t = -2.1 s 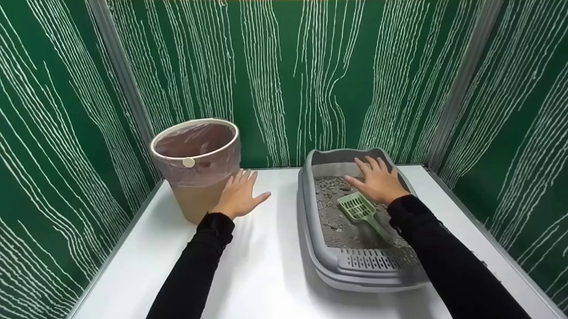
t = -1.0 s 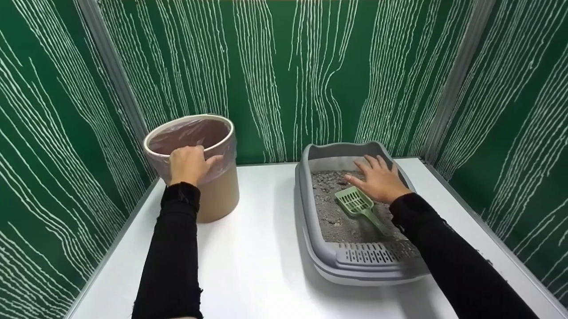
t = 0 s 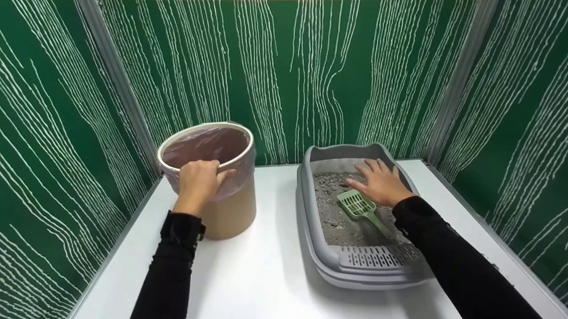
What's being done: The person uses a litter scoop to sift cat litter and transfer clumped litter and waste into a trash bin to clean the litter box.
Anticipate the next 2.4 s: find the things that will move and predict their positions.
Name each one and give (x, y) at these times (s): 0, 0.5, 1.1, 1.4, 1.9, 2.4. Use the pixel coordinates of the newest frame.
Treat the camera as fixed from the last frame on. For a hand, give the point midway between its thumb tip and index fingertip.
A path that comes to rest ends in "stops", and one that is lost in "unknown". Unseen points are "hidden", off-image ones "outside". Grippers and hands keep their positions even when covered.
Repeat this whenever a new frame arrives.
beige trash bin with plastic liner: (211, 180) (235, 197) (255, 209) (255, 211) (253, 208) (249, 201)
left hand: (236, 173) (261, 200) (272, 224) (275, 226) (293, 208) (287, 206)
right hand: (362, 170) (361, 173) (364, 175) (365, 176) (363, 180) (373, 188)

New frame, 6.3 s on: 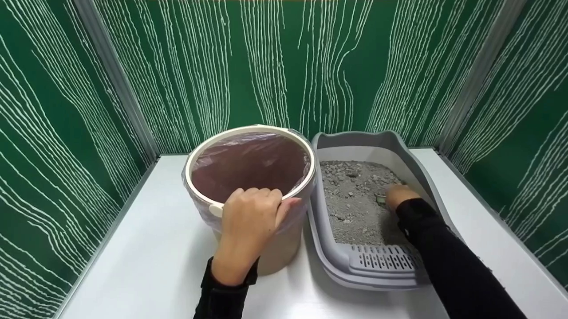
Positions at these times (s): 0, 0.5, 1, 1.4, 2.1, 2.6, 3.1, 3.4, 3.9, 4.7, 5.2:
green slotted litter scoop: hidden (386, 193) (384, 189) (383, 173) (384, 172) (382, 171) (378, 169) (372, 170) stops

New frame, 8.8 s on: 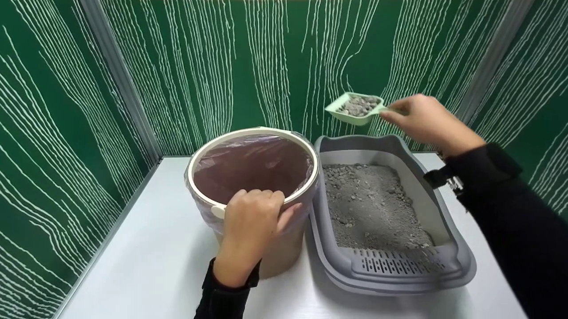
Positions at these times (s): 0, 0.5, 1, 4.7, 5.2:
green slotted litter scoop: (362, 109) (306, 131) (294, 149) hidden hidden
right hand: (390, 117) (341, 133) (326, 149) unknown

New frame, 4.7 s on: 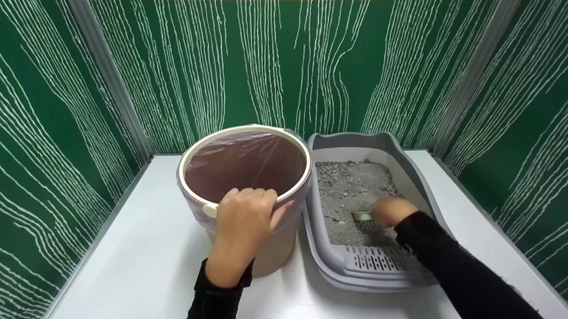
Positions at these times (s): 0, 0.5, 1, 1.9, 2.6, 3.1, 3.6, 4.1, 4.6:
green slotted litter scoop: hidden hidden (359, 197) (365, 170) (367, 167) (359, 170) stops

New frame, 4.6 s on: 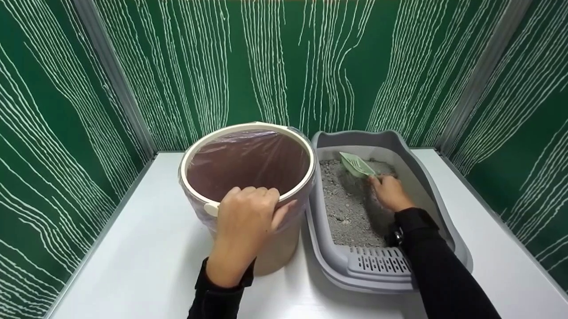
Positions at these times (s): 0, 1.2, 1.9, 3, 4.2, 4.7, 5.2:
green slotted litter scoop: (362, 168) (373, 156) (297, 131) (282, 127) hidden hidden (386, 191)
left hand: (291, 204) (292, 204) (292, 203) (293, 203) (302, 207) stops
right hand: (382, 180) (392, 165) (328, 142) (318, 136) unknown

